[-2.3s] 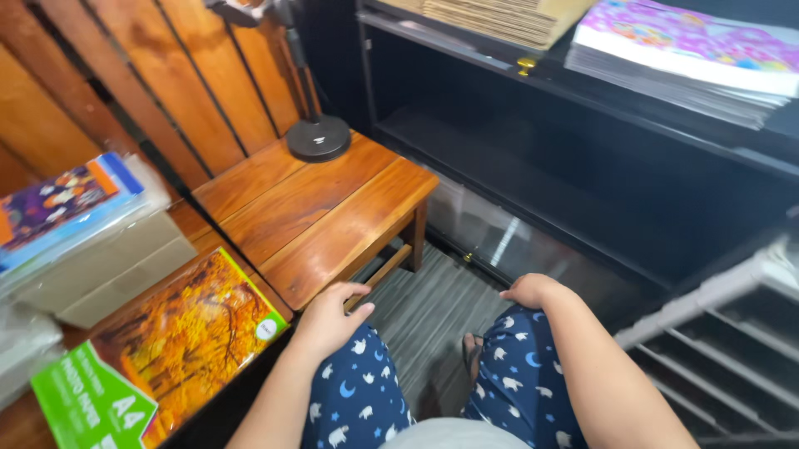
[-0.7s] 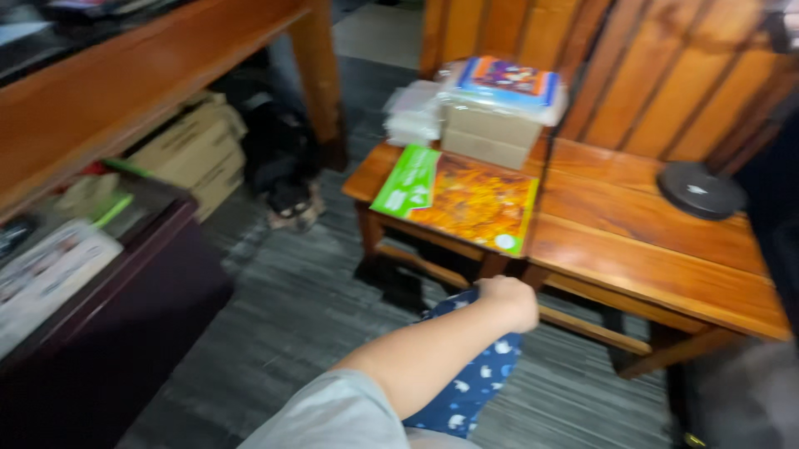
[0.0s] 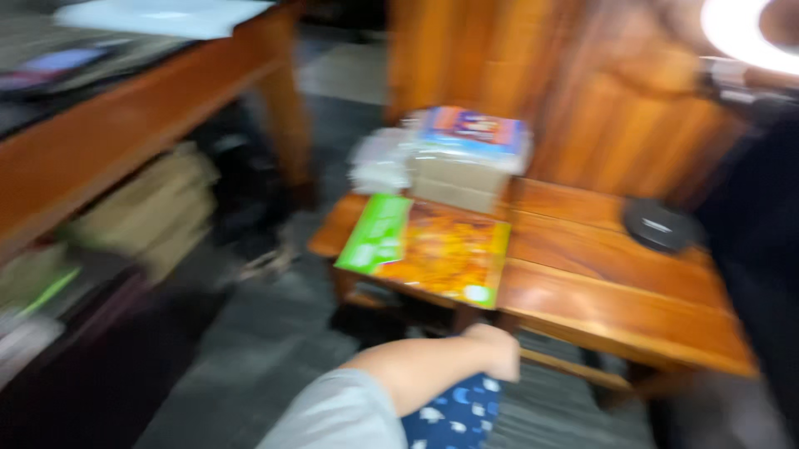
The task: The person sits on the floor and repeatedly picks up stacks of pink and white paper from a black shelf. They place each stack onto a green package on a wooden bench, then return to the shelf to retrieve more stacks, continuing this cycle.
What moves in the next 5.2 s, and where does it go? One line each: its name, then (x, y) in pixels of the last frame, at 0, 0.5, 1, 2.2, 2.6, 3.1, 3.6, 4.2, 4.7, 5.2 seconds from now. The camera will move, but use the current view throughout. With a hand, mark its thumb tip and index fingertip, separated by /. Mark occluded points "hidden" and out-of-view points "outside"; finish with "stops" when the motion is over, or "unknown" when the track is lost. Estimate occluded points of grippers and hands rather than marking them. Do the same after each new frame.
left hand: (517, 375)/(500, 366) (540, 390)/(523, 386) (540, 396)/(527, 392) (671, 412)/(661, 413) outside outside outside outside outside outside

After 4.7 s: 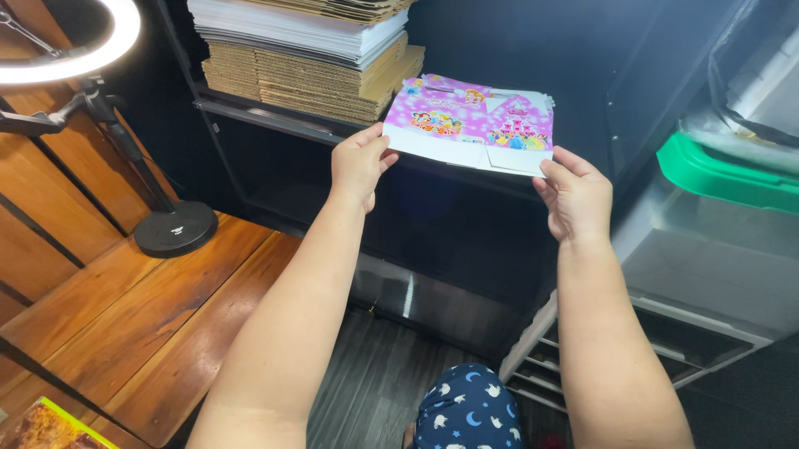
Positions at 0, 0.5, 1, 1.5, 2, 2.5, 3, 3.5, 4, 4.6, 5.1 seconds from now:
pink and white flat princess paper box: (469, 128) (457, 130) (319, 158) (71, 364) outside outside outside outside outside stops
left hand: (388, 135)/(380, 121) (375, 140)/(368, 123) (230, 200)/(217, 173) outside outside outside outside outside outside (334, 199)/(329, 190) (418, 123)/(399, 110)
right hand: (541, 161)/(555, 150) (532, 163)/(545, 149) (426, 191)/(439, 167) (234, 323)/(236, 297) outside/(122, 426) outside outside outside (254, 332)/(251, 324) (533, 149)/(535, 141) (564, 140)/(573, 134)

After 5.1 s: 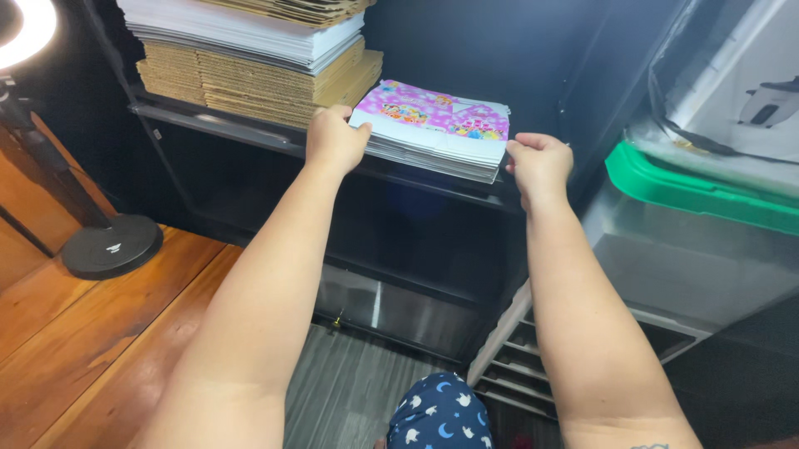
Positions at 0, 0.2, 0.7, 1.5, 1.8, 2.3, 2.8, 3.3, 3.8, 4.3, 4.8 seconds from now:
pink and white flat princess paper box: (432, 121) (432, 121) (434, 122) (433, 131) (431, 135) (431, 138) (431, 139) (360, 148) (136, 257) outside outside
left hand: (368, 127)/(349, 113) (371, 130)/(350, 118) (370, 127)/(352, 117) (342, 142)/(339, 131) (339, 142)/(336, 131) (348, 146)/(340, 132) (347, 146)/(339, 132) (250, 177)/(241, 156) outside outside outside
right hand: (509, 143)/(518, 138) (507, 146)/(514, 142) (509, 146)/(511, 142) (510, 156)/(518, 153) (511, 162)/(521, 158) (504, 167)/(515, 162) (503, 174)/(515, 164) (446, 187)/(456, 172) (245, 268)/(254, 248) (84, 417)/(87, 395) outside

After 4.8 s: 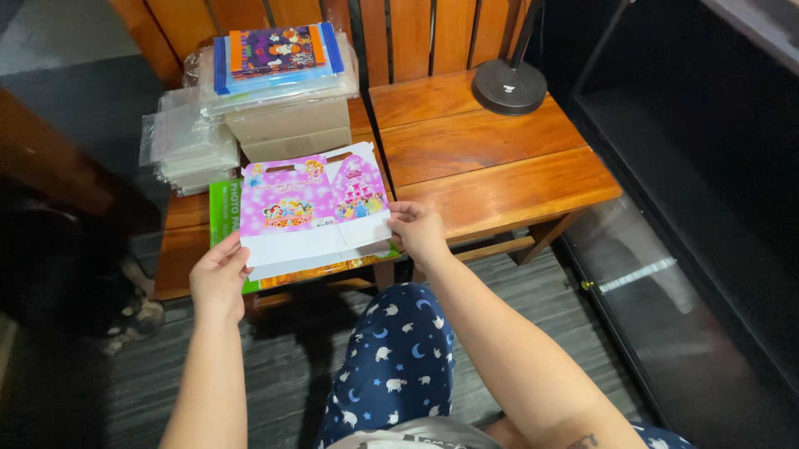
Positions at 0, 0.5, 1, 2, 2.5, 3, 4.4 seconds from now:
pink and white flat princess paper box: (313, 206) (311, 216) (309, 217) (313, 218) (319, 216) (409, 205) (489, 187)
green and orange A4 photo paper pack: (297, 231) (297, 231) (297, 231) (299, 224) (306, 223) (397, 212) (478, 190)
left hand: (249, 250)/(239, 234) (255, 263)/(244, 250) (262, 277)/(245, 254) (237, 274)/(207, 263) (243, 268)/(222, 260) (335, 258)/(315, 244) (431, 231)/(428, 212)
right hand: (385, 222)/(388, 209) (383, 243)/(384, 222) (379, 254)/(387, 224) (389, 247)/(398, 239) (396, 241)/(401, 238) (490, 231)/(493, 229) (546, 245)/(557, 226)

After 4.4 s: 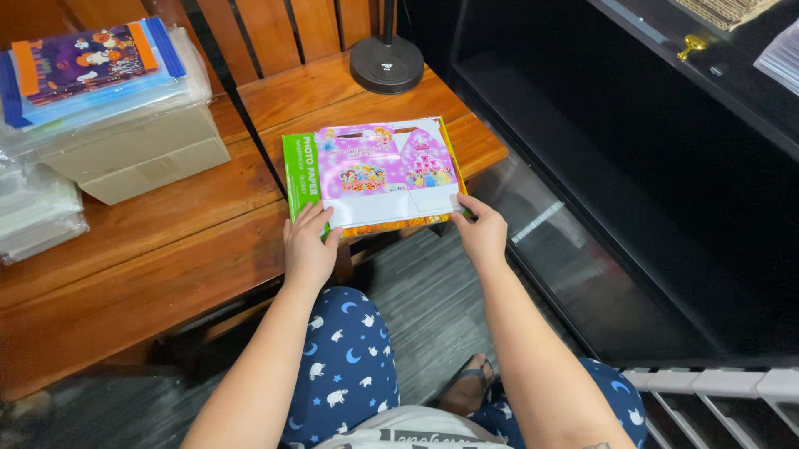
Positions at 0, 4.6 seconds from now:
pink and white flat princess paper box: (387, 172) (425, 194)
green and orange A4 photo paper pack: (375, 178) (407, 202)
left hand: (339, 230)/(332, 210) outside
right hand: (453, 217)/(459, 196) outside

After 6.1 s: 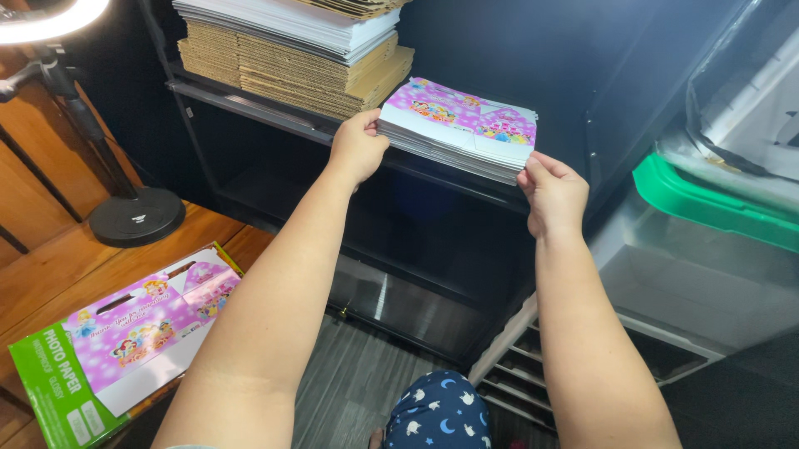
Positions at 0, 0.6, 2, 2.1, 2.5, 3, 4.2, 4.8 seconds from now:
pink and white flat princess paper box: (458, 121) (459, 119) (463, 130) (462, 129) (465, 131) (462, 139) (158, 222) (121, 307)
left hand: (384, 141)/(379, 113) (379, 134)/(376, 112) (379, 126)/(385, 114) (378, 129)/(385, 117) (379, 117)/(384, 109) (386, 131)/(376, 121) (71, 257)/(61, 232) (81, 370)/(57, 356)
right hand: (527, 158)/(531, 153) (535, 152)/(536, 153) (545, 158)/(545, 148) (546, 158)/(545, 149) (551, 152)/(549, 146) (544, 164)/(552, 159) (308, 215)/(313, 197) (247, 282)/(248, 266)

